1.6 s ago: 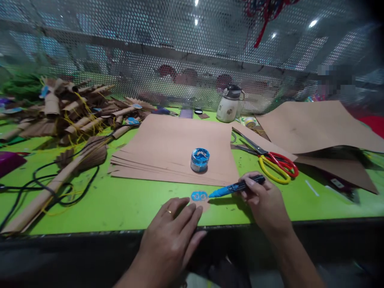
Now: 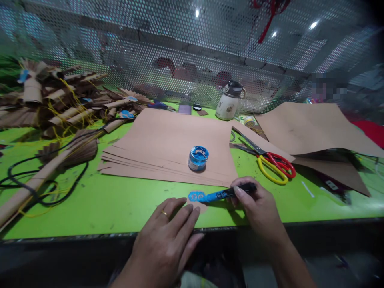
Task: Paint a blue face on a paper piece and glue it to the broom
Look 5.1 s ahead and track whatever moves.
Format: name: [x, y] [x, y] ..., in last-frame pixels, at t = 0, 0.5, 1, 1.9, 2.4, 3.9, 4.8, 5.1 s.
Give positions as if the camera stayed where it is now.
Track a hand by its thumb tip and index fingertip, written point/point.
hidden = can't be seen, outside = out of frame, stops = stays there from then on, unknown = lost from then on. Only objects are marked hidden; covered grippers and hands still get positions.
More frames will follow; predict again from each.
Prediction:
black marker pen with blue paint-covered tip: [228, 193] [230, 193] [233, 192] [231, 193] [233, 192] [234, 146] [215, 143] [229, 139]
right hand: [233, 188]/[233, 191] [235, 188]/[235, 190] [238, 184]/[238, 189] [236, 187]/[237, 189] [239, 186]/[239, 189] [242, 140]/[241, 143] [215, 137]/[217, 141] [234, 132]/[234, 136]

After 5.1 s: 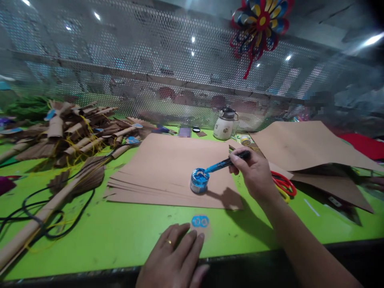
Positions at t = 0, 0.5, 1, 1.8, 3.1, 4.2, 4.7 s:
black marker pen with blue paint-covered tip: [227, 162] [238, 177] [238, 214] [235, 214] [233, 219] [238, 215] [238, 221]
right hand: [231, 156]/[232, 160] [244, 169]/[246, 172] [243, 206]/[244, 209] [241, 207]/[242, 209] [237, 214]/[237, 215] [243, 210]/[243, 210] [244, 217]/[244, 217]

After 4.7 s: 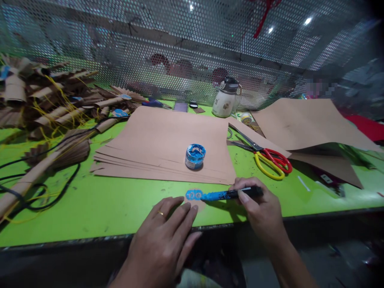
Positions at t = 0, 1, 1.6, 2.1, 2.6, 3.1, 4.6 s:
black marker pen with blue paint-covered tip: [231, 194] [233, 204] [232, 204] [232, 206] [232, 207] [234, 207] [234, 201]
right hand: [238, 191]/[237, 191] [238, 208]/[237, 204] [238, 210]/[236, 208] [243, 218]/[237, 213] [242, 219]/[236, 214] [243, 217]/[237, 212] [245, 207]/[240, 202]

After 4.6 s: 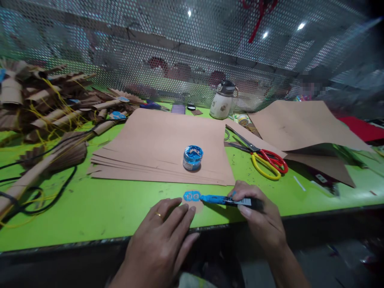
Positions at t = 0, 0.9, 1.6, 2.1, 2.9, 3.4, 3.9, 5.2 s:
black marker pen with blue paint-covered tip: [231, 202] [330, 221] [233, 194] [229, 193] [230, 193] [225, 194] [227, 193] [229, 196]
right hand: [242, 207]/[237, 202] [373, 231]/[365, 230] [245, 192]/[243, 189] [238, 193]/[235, 190] [237, 192]/[236, 190] [232, 194]/[231, 193] [233, 192]/[232, 190] [236, 196]/[234, 194]

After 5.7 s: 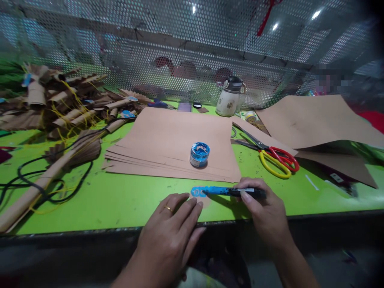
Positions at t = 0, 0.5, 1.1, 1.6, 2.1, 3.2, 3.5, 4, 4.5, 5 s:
black marker pen with blue paint-covered tip: [234, 192] [229, 191] [228, 189] [225, 189] [224, 189] [220, 191] [223, 190] [222, 190] [227, 190] [223, 193]
right hand: [240, 192]/[240, 190] [237, 192]/[237, 190] [237, 189]/[237, 187] [233, 188]/[232, 187] [232, 188]/[231, 187] [228, 190]/[226, 189] [232, 191]/[230, 189] [230, 190]/[229, 188] [235, 189]/[233, 188] [230, 190]/[229, 190]

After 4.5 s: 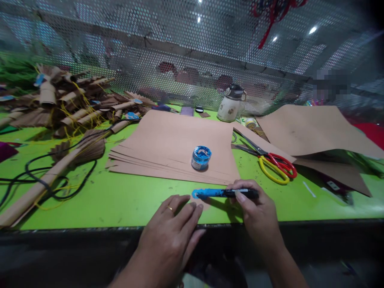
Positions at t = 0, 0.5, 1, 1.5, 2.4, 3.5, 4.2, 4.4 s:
black marker pen with blue paint-covered tip: [227, 194] [223, 196] [225, 195] [227, 196] [226, 193] [240, 188] [241, 187] [246, 184]
right hand: [235, 192]/[233, 191] [230, 193]/[229, 193] [231, 193]/[231, 193] [233, 193]/[233, 194] [234, 187]/[234, 194] [249, 180]/[250, 186] [249, 180]/[249, 183] [259, 176]/[257, 179]

